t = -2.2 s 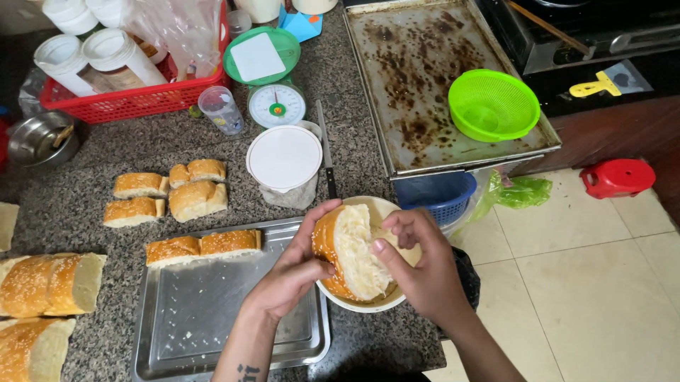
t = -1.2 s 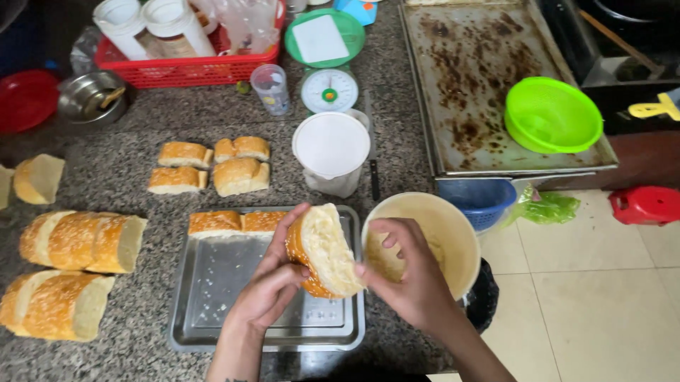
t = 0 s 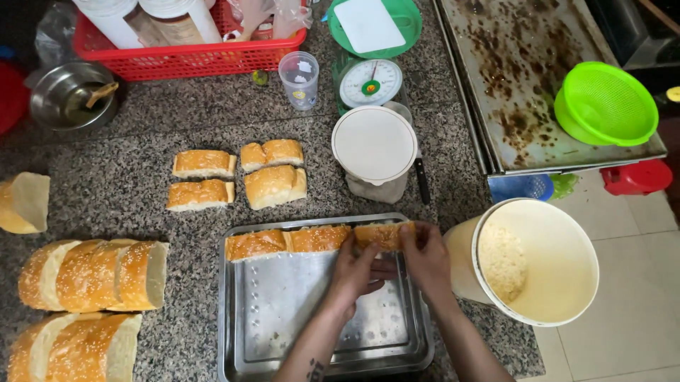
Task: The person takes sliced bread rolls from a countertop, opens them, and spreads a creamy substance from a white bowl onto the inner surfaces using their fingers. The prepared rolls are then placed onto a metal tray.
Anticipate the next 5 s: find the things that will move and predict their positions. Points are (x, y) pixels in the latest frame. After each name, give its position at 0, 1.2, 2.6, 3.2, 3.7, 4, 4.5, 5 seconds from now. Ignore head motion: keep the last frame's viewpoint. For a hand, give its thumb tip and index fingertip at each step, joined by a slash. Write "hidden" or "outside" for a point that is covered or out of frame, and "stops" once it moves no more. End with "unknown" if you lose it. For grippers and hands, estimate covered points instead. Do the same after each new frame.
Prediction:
sesame bread slice: (142, 275) (142, 275) (270, 303) (577, 257) (505, 250) (508, 252) (511, 244) (514, 258)
left hand: (376, 244)/(361, 231) (182, 320)/(178, 322) (233, 311)/(216, 269) (589, 308)/(600, 212) (496, 278)/(516, 242) (495, 275)/(510, 247) (511, 280)/(519, 194) (512, 295)/(523, 209)
right hand: (406, 226)/(412, 227) (348, 234)/(349, 215) (304, 358)/(304, 263) (633, 249)/(628, 232) (640, 247)/(628, 237) (631, 242)/(616, 231) (586, 265)/(574, 237) (600, 253)/(596, 245)

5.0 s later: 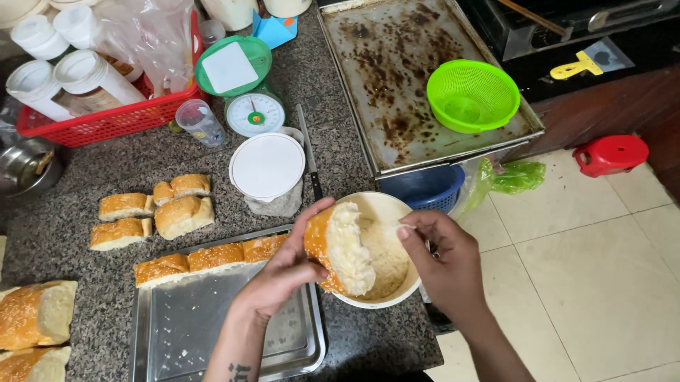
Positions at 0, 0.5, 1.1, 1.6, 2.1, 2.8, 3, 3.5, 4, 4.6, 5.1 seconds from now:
sesame bread slice: (339, 248) (334, 252) (342, 264) (325, 240) (313, 225) (354, 222) (393, 225) (390, 244) (380, 248) (357, 245) (345, 247)
left hand: (316, 281)/(331, 202) (314, 282)/(327, 204) (322, 295)/(343, 219) (311, 275)/(298, 193) (305, 260)/(281, 190) (350, 256)/(315, 197) (360, 271)/(337, 218) (393, 292)/(414, 205) (372, 281)/(386, 248) (349, 270)/(367, 204) (332, 274)/(345, 201)
right hand: (403, 232)/(403, 225) (387, 249)/(383, 244) (379, 238)/(377, 237) (385, 258)/(385, 250) (384, 269)/(394, 271) (361, 259)/(378, 214) (405, 247)/(405, 194) (404, 251)/(395, 204) (487, 208)/(450, 202) (432, 234)/(437, 230) (362, 271)/(362, 265)

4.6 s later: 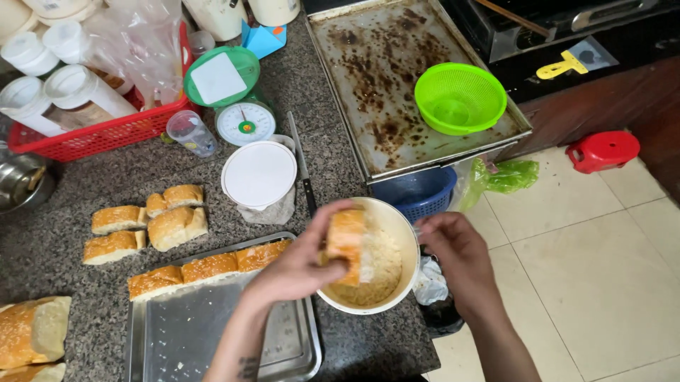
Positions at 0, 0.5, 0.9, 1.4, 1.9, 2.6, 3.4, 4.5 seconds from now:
sesame bread slice: (348, 247) (334, 251) (332, 255) (329, 259) (319, 251) (292, 260) (173, 305) (169, 302)
left hand: (340, 272)/(356, 206) (322, 278)/(334, 204) (316, 278)/(328, 208) (313, 283)/(324, 213) (307, 273)/(310, 205) (277, 283)/(278, 213) (158, 333)/(151, 270) (149, 329)/(146, 311)
right hand: (422, 234)/(426, 230) (352, 273)/(352, 267) (380, 257)/(376, 251) (395, 257)/(390, 247) (363, 287)/(363, 287) (369, 268)/(364, 257) (345, 244)/(348, 245) (201, 291)/(217, 289)

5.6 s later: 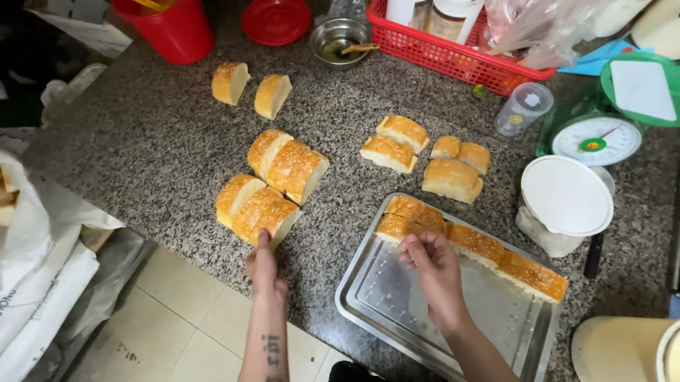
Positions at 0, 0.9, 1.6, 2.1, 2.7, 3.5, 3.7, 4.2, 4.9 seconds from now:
sesame bread slice: (274, 223) (449, 268) outside outside outside outside outside outside outside
left hand: (264, 229)/(262, 246) (427, 261)/(409, 222) outside outside outside outside outside outside outside
right hand: (411, 240)/(409, 245) (461, 322)/(480, 257) outside outside outside outside outside outside outside

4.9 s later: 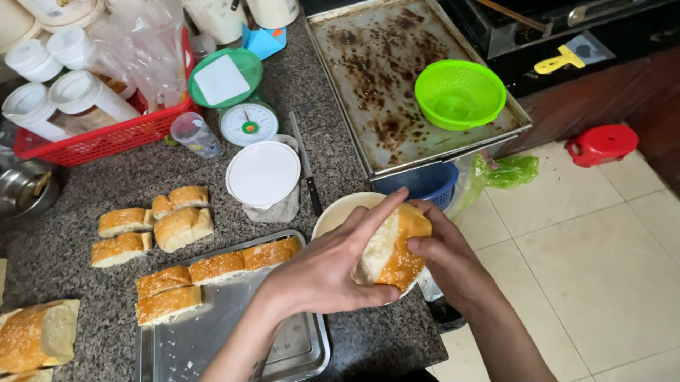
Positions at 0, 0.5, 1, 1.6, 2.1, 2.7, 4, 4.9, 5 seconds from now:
sesame bread slice: (393, 247) (385, 243) (385, 250) (344, 240) (354, 245) (388, 261) (303, 270) (232, 305) (230, 297)
left hand: (399, 299)/(407, 188) (376, 280)/(393, 234) (371, 278)/(390, 243) (324, 269)/(325, 199) (347, 270)/(363, 210) (370, 280)/(392, 252) (284, 303)/(281, 230) (233, 325)/(214, 311) (231, 325)/(214, 303)
right hand: (411, 243)/(402, 212) (455, 204)/(449, 189) (453, 211)/(440, 199) (378, 253)/(374, 241) (439, 225)/(444, 213) (465, 211)/(459, 209) (374, 256)/(362, 247) (266, 300)/(273, 296) (261, 293)/(268, 291)

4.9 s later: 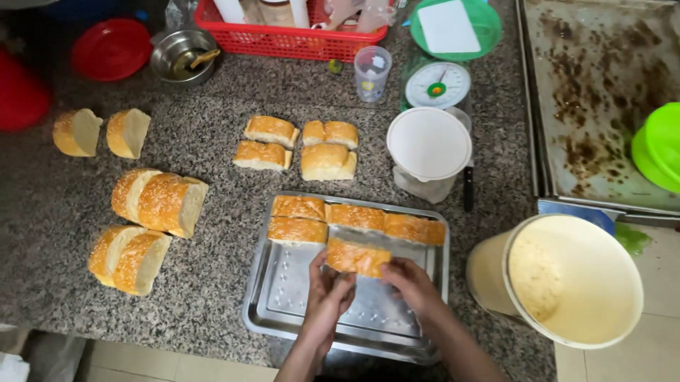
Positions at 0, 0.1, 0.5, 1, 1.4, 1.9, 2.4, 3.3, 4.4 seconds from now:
sesame bread slice: (358, 258) (357, 250) (355, 247) (354, 243) (343, 237) stops
sesame bread slice: (141, 263) (141, 263) (141, 263) (141, 263) (141, 263) (147, 257) (136, 258) (502, 263) (560, 273)
left hand: (351, 277)/(331, 253) (348, 275)/(330, 245) (341, 272)/(329, 242) (346, 278)/(327, 240) (249, 284)/(248, 259) (125, 272)/(141, 287) (143, 250)/(111, 281) (508, 306)/(461, 194) (522, 289)/(563, 258)
right hand: (383, 266)/(383, 264) (380, 257)/(379, 257) (379, 252)/(378, 250) (377, 247)/(374, 252) (390, 252)/(388, 257) (341, 231)/(334, 230) (348, 238)/(340, 238) (523, 299)/(544, 244) outside/(678, 292)

